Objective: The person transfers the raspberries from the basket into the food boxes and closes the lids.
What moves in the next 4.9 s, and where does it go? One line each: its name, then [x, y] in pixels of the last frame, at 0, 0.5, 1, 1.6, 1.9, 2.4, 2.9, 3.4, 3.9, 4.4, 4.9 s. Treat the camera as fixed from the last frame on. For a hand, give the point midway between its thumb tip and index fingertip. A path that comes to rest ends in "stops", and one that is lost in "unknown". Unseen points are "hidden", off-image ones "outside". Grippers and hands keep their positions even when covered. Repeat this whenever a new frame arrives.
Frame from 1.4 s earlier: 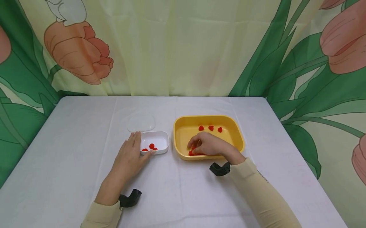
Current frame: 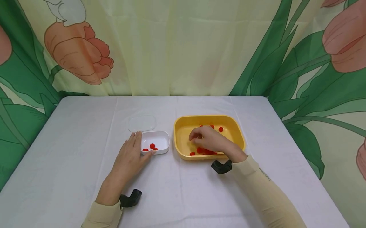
red raspberry: [192, 154] hidden hidden [198, 143] [197, 143] [197, 142] [197, 144] [195, 141] [192, 137] [194, 132] [196, 133]
right hand: [193, 143] [190, 154] [194, 150] [198, 141] [197, 141] [197, 144] [198, 145] [196, 141] [193, 137] [196, 131] [199, 132]

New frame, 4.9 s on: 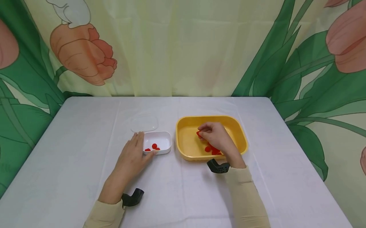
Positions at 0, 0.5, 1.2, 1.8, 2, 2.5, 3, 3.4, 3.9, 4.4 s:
yellow plastic basket: [212, 137] [212, 137] [212, 137] [212, 137] [212, 137] [212, 137] [212, 137] [212, 137] [212, 137] [224, 137]
red raspberry: [198, 134] [196, 131] [186, 128] [168, 132] [164, 133] [157, 138] [156, 141] [161, 142] [166, 144] [166, 144]
right hand: [201, 132] [197, 130] [188, 126] [170, 131] [166, 134] [159, 139] [157, 144] [157, 141] [169, 138] [180, 135]

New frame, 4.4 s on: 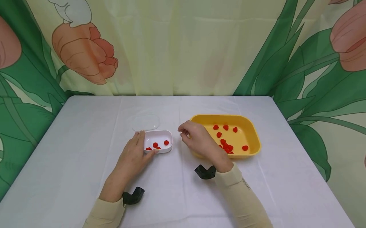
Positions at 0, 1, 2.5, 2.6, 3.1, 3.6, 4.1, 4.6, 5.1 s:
red raspberry: [219, 135] hidden [223, 132] [223, 132] [226, 131] [227, 129] [216, 127] [205, 124] [192, 124]
right hand: [181, 134] [214, 123] [220, 140] [220, 139] [224, 136] [225, 133] [218, 129] [208, 124] [195, 125]

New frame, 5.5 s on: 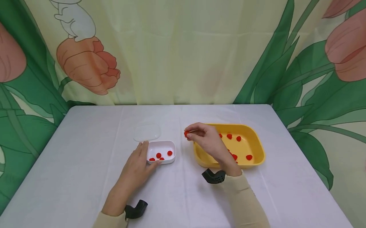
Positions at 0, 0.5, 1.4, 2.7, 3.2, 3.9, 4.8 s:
red raspberry: [186, 134] [173, 139] [163, 148] [168, 157] stops
right hand: [188, 134] [174, 140] [164, 148] [167, 146] [184, 135] [214, 127] [219, 133]

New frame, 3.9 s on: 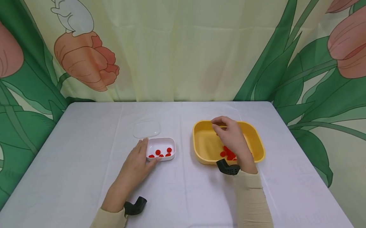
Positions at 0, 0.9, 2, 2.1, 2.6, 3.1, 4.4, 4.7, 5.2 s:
red raspberry: [218, 134] [218, 134] [218, 134] [218, 135] [215, 138] [217, 137] [209, 132] [206, 131] [198, 130]
right hand: [214, 124] [219, 131] [218, 135] [217, 136] [216, 140] [216, 139] [210, 130] [206, 129] [197, 130]

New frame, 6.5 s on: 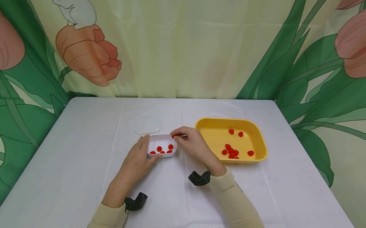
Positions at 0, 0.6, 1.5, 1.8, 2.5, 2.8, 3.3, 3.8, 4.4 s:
red raspberry: [173, 136] [165, 140] [165, 149] [165, 143] stops
right hand: [174, 137] [167, 141] [166, 143] [168, 140] [196, 128] [205, 126] [220, 127] [237, 127] [238, 128]

